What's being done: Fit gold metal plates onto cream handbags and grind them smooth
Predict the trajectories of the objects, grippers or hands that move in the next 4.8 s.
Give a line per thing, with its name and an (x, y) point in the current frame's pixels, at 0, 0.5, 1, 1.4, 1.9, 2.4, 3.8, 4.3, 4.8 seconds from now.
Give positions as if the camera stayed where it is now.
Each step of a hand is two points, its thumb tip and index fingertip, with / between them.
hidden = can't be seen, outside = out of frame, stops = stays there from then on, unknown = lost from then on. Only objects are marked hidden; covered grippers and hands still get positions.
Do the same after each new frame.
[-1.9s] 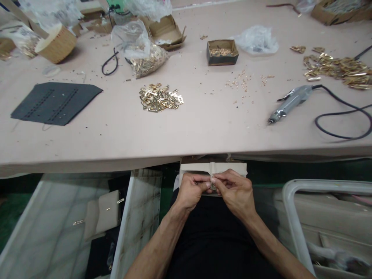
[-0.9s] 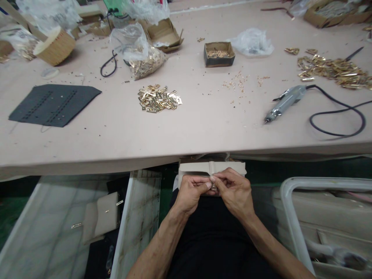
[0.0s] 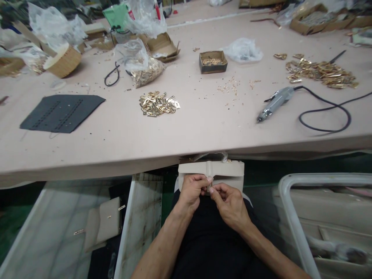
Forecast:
cream handbag: (210, 174) (211, 177) (215, 177) (215, 171) (209, 171) (209, 170) (191, 172) (203, 172) (200, 171)
gold metal clasp plate: (209, 188) (209, 195) (214, 193) (214, 184) (208, 179) (208, 178) (202, 167) (198, 165) (197, 166)
left hand: (215, 179)/(210, 186) (217, 183)/(210, 190) (221, 183)/(213, 188) (221, 175)/(214, 181) (210, 172)/(204, 179) (210, 169)/(207, 177) (203, 167)/(206, 168) (199, 166)/(202, 169) (195, 165)/(199, 169)
right hand: (210, 189)/(210, 194) (211, 193)/(210, 196) (215, 195)/(218, 193) (214, 186)/(214, 188) (208, 182)/(209, 188) (211, 185)/(211, 175) (201, 160)/(203, 167) (180, 109)/(179, 102) (173, 110)/(172, 105)

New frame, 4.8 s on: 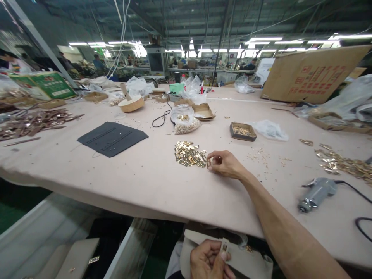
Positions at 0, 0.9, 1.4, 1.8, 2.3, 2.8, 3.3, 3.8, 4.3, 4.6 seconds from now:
cream handbag: (230, 260) (229, 268) (235, 277) outside outside outside outside outside stops
gold slotted metal plate: (208, 162) (222, 188) (238, 262) (241, 264) (243, 264) (243, 263) (242, 263) (243, 265) stops
left hand: (226, 248)/(225, 251) (230, 252)/(230, 251) (241, 259)/(241, 253) (244, 265)/(245, 254) (241, 263)/(245, 254) (248, 269)/(248, 255) (247, 268)/(248, 254) (250, 270)/(247, 255) (252, 273)/(248, 259) (253, 273)/(249, 261)
right hand: (209, 168)/(208, 162) (225, 187)/(223, 186) (244, 258)/(241, 253) (247, 263)/(243, 256) (253, 267)/(249, 258) (251, 264)/(246, 258) (250, 263)/(246, 256) (253, 264)/(247, 262) (250, 263)/(246, 259) (251, 266)/(244, 253)

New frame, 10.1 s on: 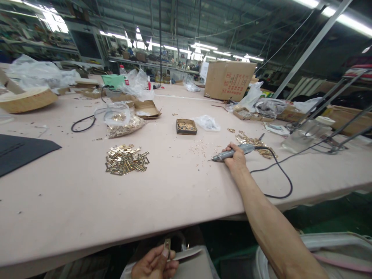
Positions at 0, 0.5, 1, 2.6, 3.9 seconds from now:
gold slotted metal plate: hidden (167, 256) (168, 272) outside hidden
grey corded electric tool: (234, 153) (237, 155) (245, 227) (202, 276) (233, 149)
right hand: (229, 143)/(233, 146) (235, 144)/(240, 147) (231, 215)/(237, 213) outside (230, 138)/(234, 141)

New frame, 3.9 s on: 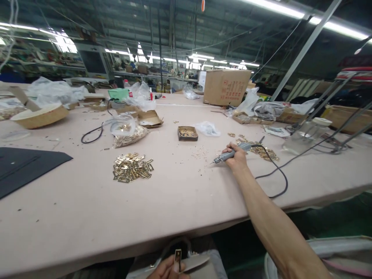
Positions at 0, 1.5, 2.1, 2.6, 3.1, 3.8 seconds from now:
gold slotted metal plate: hidden hidden hidden (174, 257) (178, 264) (175, 270)
grey corded electric tool: (233, 153) (230, 154) (230, 155) (240, 156) (241, 240) (209, 272)
right hand: (229, 143)/(233, 145) (226, 144)/(230, 148) (227, 146)/(230, 148) (239, 146)/(244, 148) (229, 228)/(232, 226) (186, 267)/(191, 259)

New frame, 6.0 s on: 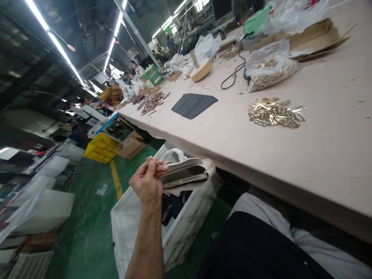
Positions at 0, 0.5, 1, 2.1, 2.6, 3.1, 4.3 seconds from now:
cream handbag: (183, 174) (187, 165) stops
cream handbag: hidden hidden hidden hidden hidden outside (356, 261)
left hand: (156, 160)/(157, 160) (287, 212)/(285, 209) (354, 262)/(342, 256) (357, 269)/(339, 257) outside (359, 266)/(344, 244) (306, 233)/(308, 219)

